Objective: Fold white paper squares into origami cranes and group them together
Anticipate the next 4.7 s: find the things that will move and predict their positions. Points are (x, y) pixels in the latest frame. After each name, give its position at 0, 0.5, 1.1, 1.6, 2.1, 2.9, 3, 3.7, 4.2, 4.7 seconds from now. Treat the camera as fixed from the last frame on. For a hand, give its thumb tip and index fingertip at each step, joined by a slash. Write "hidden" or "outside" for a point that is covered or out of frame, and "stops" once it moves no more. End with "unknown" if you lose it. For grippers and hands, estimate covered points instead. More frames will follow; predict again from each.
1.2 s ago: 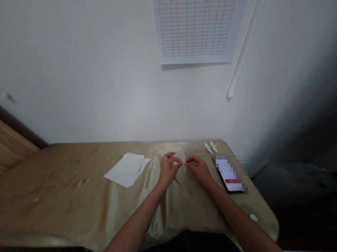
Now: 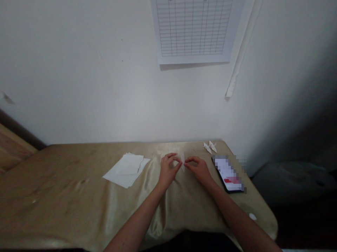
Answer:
partly folded white origami paper: (183, 160) (185, 161) (185, 161) (184, 161) (184, 161) (184, 163) (184, 164) (184, 168) stops
left hand: (180, 163)/(180, 161) (184, 166)/(184, 163) (184, 167)/(183, 163) (184, 166)/(183, 163) (184, 166)/(184, 164) (180, 167)/(181, 162) (181, 167)/(181, 162) (180, 169)/(183, 168) (182, 168)/(183, 167) (184, 173)/(183, 167)

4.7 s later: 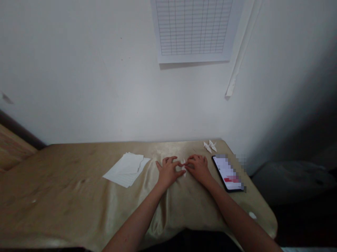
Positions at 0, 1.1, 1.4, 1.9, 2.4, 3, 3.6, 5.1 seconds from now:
left hand: (184, 172)/(183, 167) (182, 168)/(183, 165) (181, 170)/(183, 166) (180, 170)/(181, 166) (176, 166)/(178, 163) (178, 165)/(178, 165) (177, 163)/(178, 163) (178, 168)/(177, 165)

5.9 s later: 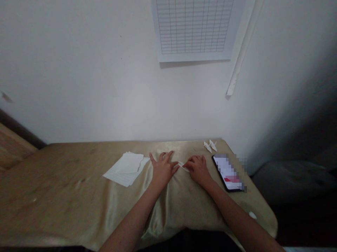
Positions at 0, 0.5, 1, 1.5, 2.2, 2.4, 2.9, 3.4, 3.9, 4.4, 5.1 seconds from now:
left hand: (179, 167)/(179, 164) (184, 170)/(184, 165) (182, 168)/(180, 160) (186, 173)/(187, 165) (183, 168)/(180, 158) (181, 164)/(181, 158) (185, 167)/(181, 158) (190, 176)/(180, 158) (189, 175)/(183, 158) (183, 174)/(183, 168) (184, 171)/(183, 169)

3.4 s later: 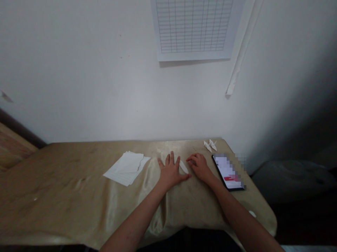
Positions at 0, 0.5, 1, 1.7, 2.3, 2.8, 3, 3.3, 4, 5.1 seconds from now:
left hand: (190, 176)/(180, 157) (189, 174)/(183, 157) (183, 173)/(183, 167) (184, 171)/(183, 168) (182, 167)/(182, 168) (182, 167)/(182, 168) (182, 167)/(182, 167) (182, 167)/(182, 167) (181, 167)/(181, 164) (183, 168)/(184, 159)
right hand: (190, 162)/(187, 161) (190, 165)/(185, 162) (188, 169)/(184, 170) (187, 166)/(185, 166) (187, 166)/(185, 167) (186, 165)/(186, 167) (186, 165)/(186, 167) (185, 165)/(186, 167) (187, 166)/(187, 162) (186, 165)/(184, 163)

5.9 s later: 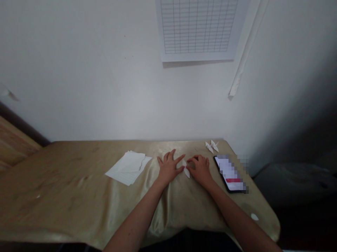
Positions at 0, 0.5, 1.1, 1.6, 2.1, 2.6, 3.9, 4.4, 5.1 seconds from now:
partly folded white origami paper: (186, 169) (186, 168) (187, 163) (190, 160) (186, 166) (185, 171) (183, 166) stops
left hand: (183, 168)/(184, 155) (182, 169)/(183, 165) (182, 166)/(182, 162) (182, 164)/(182, 159) (181, 166)/(182, 164) (182, 169)/(182, 163) (182, 169)/(182, 169) stops
right hand: (188, 166)/(188, 162) (188, 166)/(188, 165) (189, 163)/(189, 164) (192, 163)/(190, 163) (188, 168)/(187, 169) (188, 169)/(185, 170) (186, 170)/(185, 171) (186, 166)/(184, 167) (186, 167)/(187, 165)

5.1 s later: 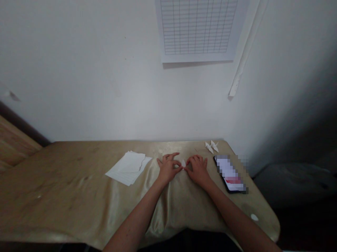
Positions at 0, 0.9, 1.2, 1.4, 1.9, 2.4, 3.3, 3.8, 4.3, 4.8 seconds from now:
left hand: (181, 169)/(181, 168) (183, 168)/(183, 164) (183, 169)/(182, 161) (183, 168)/(182, 160) (182, 169)/(182, 161) (181, 166)/(183, 160) (184, 166)/(185, 164) stops

